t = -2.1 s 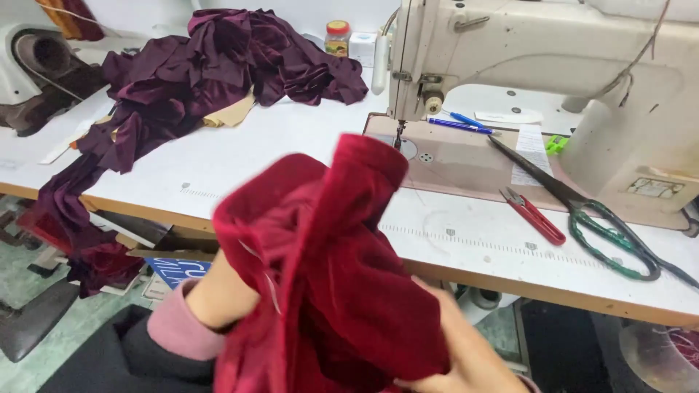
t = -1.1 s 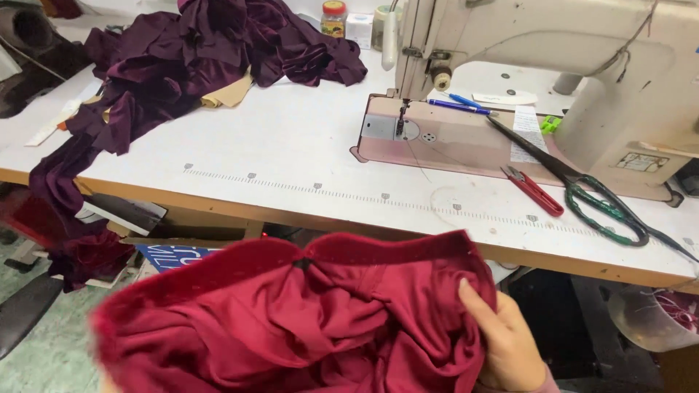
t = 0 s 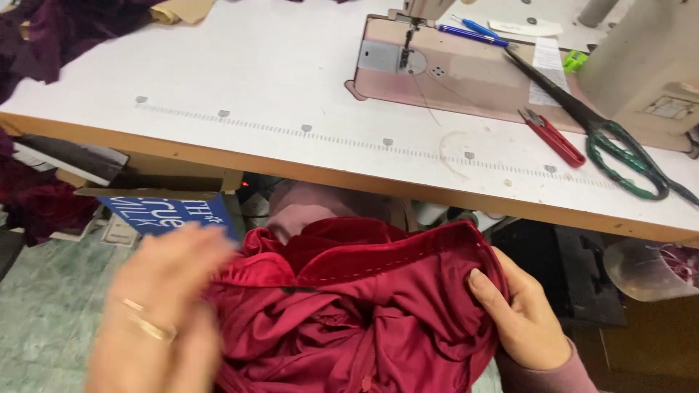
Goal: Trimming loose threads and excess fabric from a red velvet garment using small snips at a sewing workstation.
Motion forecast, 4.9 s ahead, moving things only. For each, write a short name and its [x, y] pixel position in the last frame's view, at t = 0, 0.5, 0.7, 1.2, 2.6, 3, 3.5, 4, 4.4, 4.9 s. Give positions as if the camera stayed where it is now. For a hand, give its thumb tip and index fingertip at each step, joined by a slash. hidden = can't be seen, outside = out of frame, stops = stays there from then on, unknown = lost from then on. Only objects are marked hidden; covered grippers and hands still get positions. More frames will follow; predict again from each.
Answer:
red velvet garment: [355, 317] [337, 298] [329, 294] [324, 286] [325, 303] [328, 301] [388, 308] [372, 302] [369, 299] [366, 300]
small red thread snips: [552, 136] [552, 136] [552, 136] [552, 136] hidden [519, 266] [543, 249] [509, 271] [519, 293] [530, 258]
left hand: [190, 304]/[220, 239] [418, 387]/[434, 320] [414, 383]/[428, 317] [405, 357]/[427, 315] [403, 378]/[419, 319] [406, 372]/[416, 337] [404, 241]/[392, 216] [392, 230]/[385, 246] [385, 229]/[378, 249] [369, 232]/[354, 260]
right hand: [471, 276]/[456, 255] [478, 265]/[454, 248] [474, 261]/[452, 250] [472, 264]/[455, 256] [595, 146]/[554, 115] [474, 267]/[469, 236] [490, 246]/[481, 226] [472, 295]/[472, 232] [472, 299]/[478, 279] [489, 294]/[493, 226]

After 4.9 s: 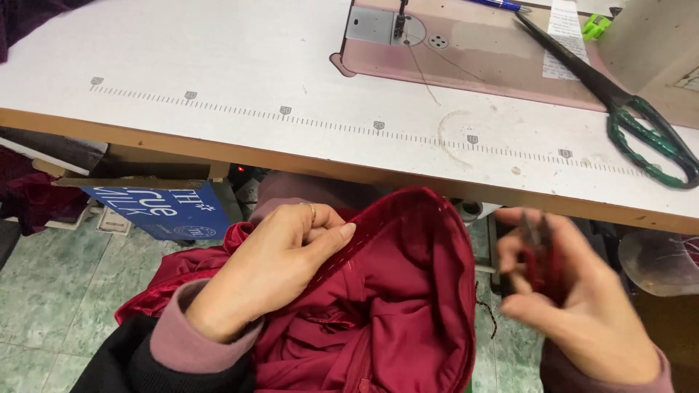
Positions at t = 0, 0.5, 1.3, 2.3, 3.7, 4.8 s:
red velvet garment: [349, 306] [332, 312] [324, 320] [321, 319] [350, 305] [398, 317]
small red thread snips: [540, 257] [391, 293] [384, 287] [381, 277] [500, 241] [529, 269]
left hand: [354, 227]/[337, 261] [355, 225]/[340, 260] [358, 230]/[335, 263] [356, 229]/[330, 261] [369, 229]/[351, 258] [457, 225]/[448, 237]
right hand: [491, 298]/[497, 219] [398, 283]/[351, 288] [392, 272]/[370, 291] [397, 274]/[368, 283] [462, 236]/[460, 224] [478, 231]/[479, 241]

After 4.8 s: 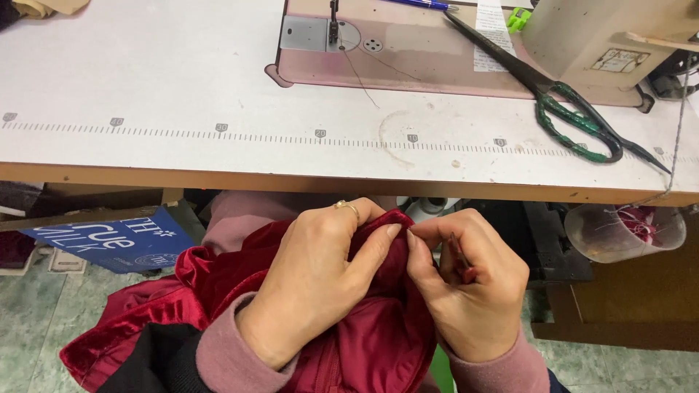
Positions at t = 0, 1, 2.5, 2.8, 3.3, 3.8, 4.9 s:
red velvet garment: [344, 327] [345, 328] [335, 315] [333, 319] [323, 324] [298, 330] [300, 330]
small red thread snips: [462, 262] [453, 259] [442, 237] [423, 243] [493, 238] [374, 276] [380, 265]
left hand: [393, 226]/[388, 239] [392, 231]/[386, 238] [369, 222]/[367, 234] [371, 223]/[369, 236] [352, 223]/[364, 224] [334, 238]/[342, 253] [343, 237]/[347, 254]
right hand: [413, 230]/[415, 240] [413, 231]/[415, 246] [443, 242]/[433, 200] [414, 251]/[415, 213] [507, 232]/[474, 205] [377, 277]/[365, 290] [383, 269]/[376, 284]

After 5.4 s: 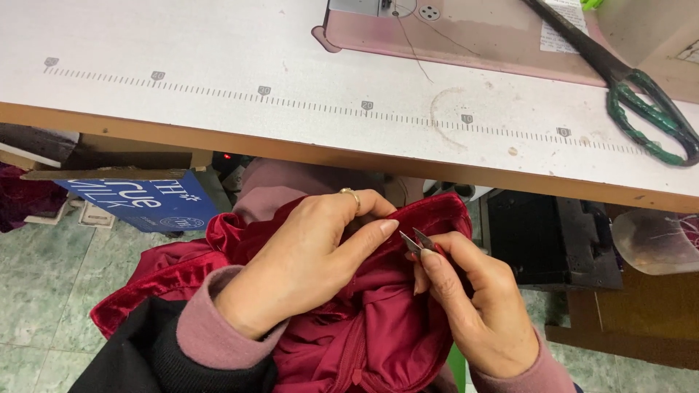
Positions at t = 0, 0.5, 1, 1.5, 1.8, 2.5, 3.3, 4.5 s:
red velvet garment: [344, 311] [343, 327] [350, 321] [352, 314] stops
small red thread snips: [424, 249] [436, 276] [423, 268] [462, 259] [463, 260] [455, 263] [460, 261] [458, 251]
left hand: [395, 220]/[398, 235] [398, 230]/[391, 239] [395, 226]/[388, 240] [400, 219]/[408, 221] [420, 213]/[414, 232] [410, 208]/[400, 241] [414, 216]/[400, 241] [417, 219]/[393, 249]
right hand: [428, 256]/[412, 269] [432, 280]/[421, 269] [441, 262]/[402, 260] [483, 250]/[440, 246] [486, 244]/[449, 250] [476, 248]/[447, 258] [478, 249]/[451, 262] [482, 252]/[452, 254]

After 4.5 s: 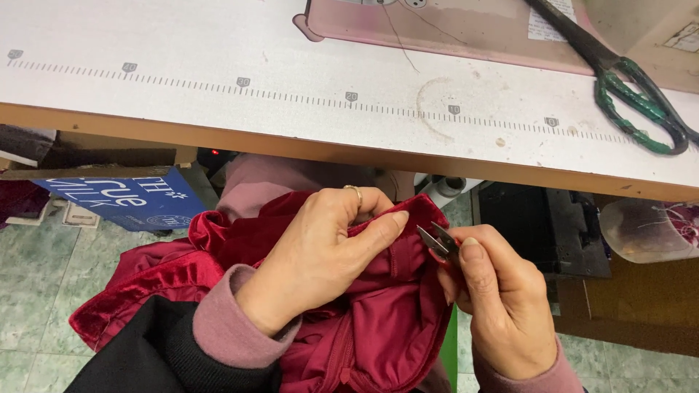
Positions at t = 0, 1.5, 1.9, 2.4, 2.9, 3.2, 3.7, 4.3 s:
red velvet garment: [341, 311] [344, 316] [344, 315] [342, 316] [334, 322] [316, 323] [300, 329] [301, 332]
small red thread snips: [444, 247] [471, 262] [491, 270] outside [472, 275] [422, 260] [382, 286] [379, 283]
left hand: [402, 215]/[378, 246] [400, 218]/[397, 236] [407, 219]/[398, 240] [399, 215]/[386, 237] [375, 215]/[342, 260] [344, 235]/[348, 250] [346, 246]/[346, 259] [341, 244]/[340, 254]
right hand: [469, 247]/[439, 249] [439, 238]/[446, 245] [465, 234]/[472, 244] [624, 202]/[623, 209] [437, 270]/[436, 257] [441, 272]/[414, 268] [401, 291]/[388, 315] [393, 287]/[373, 306]

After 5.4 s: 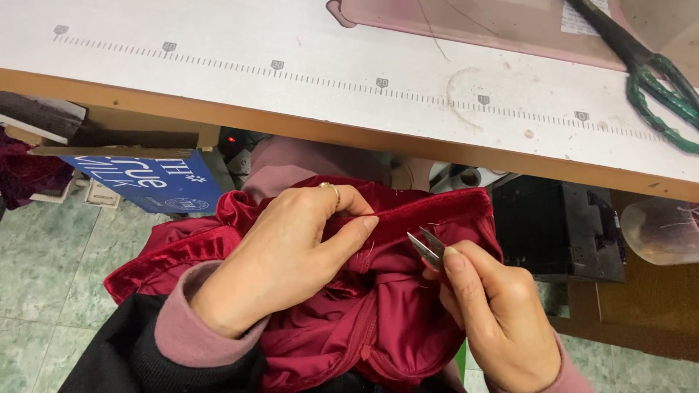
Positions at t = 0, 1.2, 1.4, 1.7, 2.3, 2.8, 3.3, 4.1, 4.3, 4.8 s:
red velvet garment: [333, 297] [337, 296] [339, 295] [337, 297] [340, 300] [324, 294] [308, 302] [305, 300] stops
small red thread snips: [434, 253] [536, 294] [498, 251] [449, 252] [437, 254] [501, 255] [378, 291] [368, 282] [366, 279] [360, 276]
left hand: [374, 219]/[372, 234] [372, 222]/[366, 240] [375, 222]/[370, 238] [377, 222]/[372, 240] [376, 223]/[370, 237] [329, 206]/[299, 245] [315, 236]/[316, 239] [317, 231]/[321, 236] stops
right hand: [450, 256]/[453, 297] [555, 279]/[492, 299] [468, 252]/[473, 252] [410, 259]/[429, 243] [429, 246]/[425, 242] [466, 252]/[471, 255] [400, 280]/[353, 303] [383, 270]/[344, 297] [384, 266]/[343, 298] [374, 278]/[357, 298]

